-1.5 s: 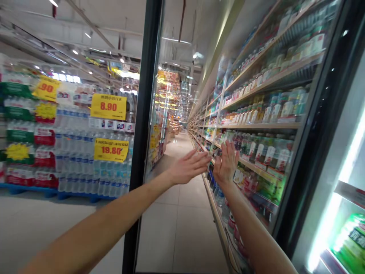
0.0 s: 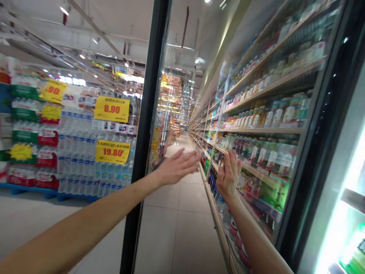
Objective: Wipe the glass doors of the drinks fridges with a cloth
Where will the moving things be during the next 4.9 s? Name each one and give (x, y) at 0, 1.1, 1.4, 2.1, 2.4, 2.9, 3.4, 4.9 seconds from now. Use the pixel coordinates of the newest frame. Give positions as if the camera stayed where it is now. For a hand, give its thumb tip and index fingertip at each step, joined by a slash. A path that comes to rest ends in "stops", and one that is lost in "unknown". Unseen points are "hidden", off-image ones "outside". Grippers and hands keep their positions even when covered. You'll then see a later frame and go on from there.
small white cloth: (194, 159) (208, 157) (218, 164) (223, 160) (222, 143) (228, 169) (202, 125) (201, 150)
left hand: (188, 161)/(197, 159) (200, 165)/(209, 163) (209, 166)/(217, 164) (217, 164)/(224, 161) (220, 157)/(227, 152) (221, 173)/(229, 172) (203, 151)/(212, 146) (180, 165)/(182, 147)
right hand: (221, 167)/(226, 153) (228, 168)/(233, 155) (231, 169)/(238, 155) (239, 169)/(246, 156) (244, 170)/(252, 157) (245, 171)/(252, 159) (240, 171)/(247, 159) (198, 157)/(197, 145)

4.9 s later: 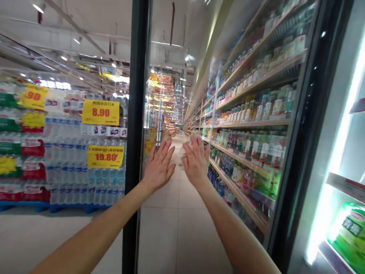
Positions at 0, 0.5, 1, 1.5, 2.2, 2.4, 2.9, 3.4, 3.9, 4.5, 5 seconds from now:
small white cloth: (194, 148) (218, 152) (255, 161) (264, 169) (253, 176) (214, 179) (226, 177) (253, 185) (240, 187) (222, 194) (195, 183)
left hand: (174, 165)/(175, 147) (178, 164)/(177, 148) (191, 173)/(193, 157) (191, 174)/(193, 159) (191, 184)/(192, 170) (190, 187)/(192, 173) (189, 195)/(192, 180) (188, 201)/(191, 186) (187, 203)/(190, 188) (174, 210)/(177, 194) (153, 226)/(155, 209)
right hand: (192, 155)/(190, 143) (220, 161)/(216, 152) (243, 166)/(244, 156) (243, 175)/(249, 164) (237, 182)/(241, 171) (221, 186)/(220, 174) (223, 189)/(221, 177) (236, 190)/(241, 178) (232, 197)/(237, 186) (211, 206)/(212, 194) (186, 205)/(184, 194)

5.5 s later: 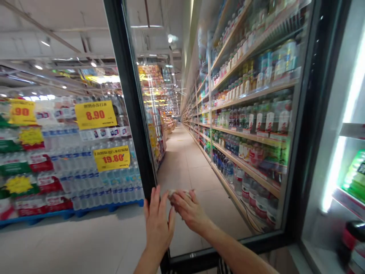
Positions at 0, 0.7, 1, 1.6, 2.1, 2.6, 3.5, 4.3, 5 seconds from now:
small white cloth: (179, 196) (227, 172) (253, 164) (278, 159) (266, 150) (228, 158) (264, 126) (282, 124) (212, 119)
left hand: (169, 205)/(168, 191) (188, 199)/(187, 184) (202, 192)/(203, 179) (209, 183)/(210, 168) (208, 183)/(209, 169) (207, 183)/(209, 170) (198, 166)/(198, 151) (191, 154)/(189, 139) (187, 142)/(185, 125)
right hand: (183, 198)/(176, 191) (230, 181)/(227, 170) (244, 176)/(247, 164) (262, 167)/(266, 154) (259, 163)/(262, 151) (238, 163)/(233, 152) (249, 140)/(250, 127) (272, 128)/(277, 115) (224, 124)/(215, 114)

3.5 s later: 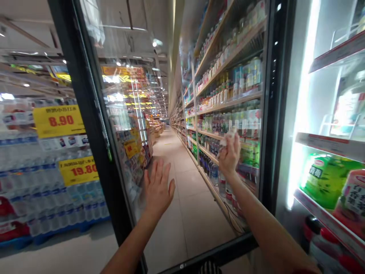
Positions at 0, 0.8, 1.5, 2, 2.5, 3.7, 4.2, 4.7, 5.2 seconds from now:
small white cloth: (230, 138) (247, 135) (183, 132) (185, 111) (156, 93) (240, 95) (220, 100) (221, 122) (244, 123)
left hand: (170, 180)/(169, 164) (162, 169)/(159, 153) (156, 156)/(153, 139) (145, 155)/(138, 137) (116, 151)/(96, 128) (153, 118)/(145, 98) (160, 120)/(151, 100) (175, 143)/(171, 125) (179, 153)/(175, 134)
right hand: (219, 151)/(219, 138) (239, 138)/(243, 127) (195, 136)/(185, 127) (184, 125)/(175, 112) (151, 122)/(141, 107) (231, 106)/(231, 93) (223, 111)/(218, 99) (227, 131)/(221, 122) (231, 135)/(231, 123)

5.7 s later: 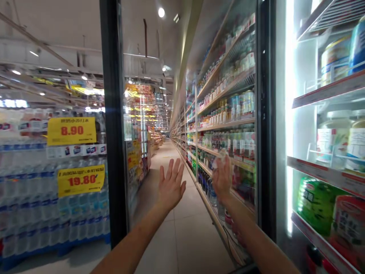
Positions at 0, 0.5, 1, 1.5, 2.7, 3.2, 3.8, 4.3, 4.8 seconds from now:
small white cloth: (222, 159) (202, 179) (232, 185) (240, 196) (176, 198) (154, 227) (199, 197) (207, 203) (216, 206)
left hand: (185, 180)/(184, 164) (184, 191)/(184, 175) (185, 207)/(184, 189) (184, 229)/(185, 211) (140, 269)/(140, 245) (137, 264)/(134, 242) (163, 247)/(163, 226) (173, 243)/(174, 224) (183, 238)/(186, 219)
right hand: (219, 172)/(218, 160) (209, 185)/(203, 176) (224, 200)/(225, 188) (229, 208)/(233, 195) (168, 227)/(161, 217) (160, 237)/(152, 229) (193, 220)/(189, 209) (206, 218)/(203, 205) (220, 217)/(216, 204)

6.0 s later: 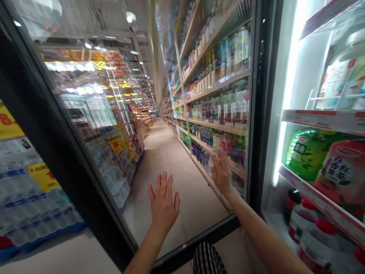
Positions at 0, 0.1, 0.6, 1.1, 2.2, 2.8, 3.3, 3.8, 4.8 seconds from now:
small white cloth: (217, 155) (236, 147) (219, 140) (178, 157) (146, 161) (88, 179) (59, 108) (159, 42) (195, 93)
left hand: (175, 193)/(172, 178) (173, 192)/(171, 176) (173, 192)/(171, 176) (157, 186)/(151, 171) (126, 191)/(112, 174) (68, 200)/(19, 187) (58, 163)/(2, 136) (100, 110)/(74, 76) (132, 112)/(115, 83)
right hand: (218, 163)/(215, 153) (225, 158)/(227, 146) (216, 154)/(215, 142) (192, 160)/(182, 151) (155, 170)/(143, 164) (97, 183)/(81, 180) (78, 129)/(56, 123) (150, 74)/(134, 52) (205, 106)/(198, 95)

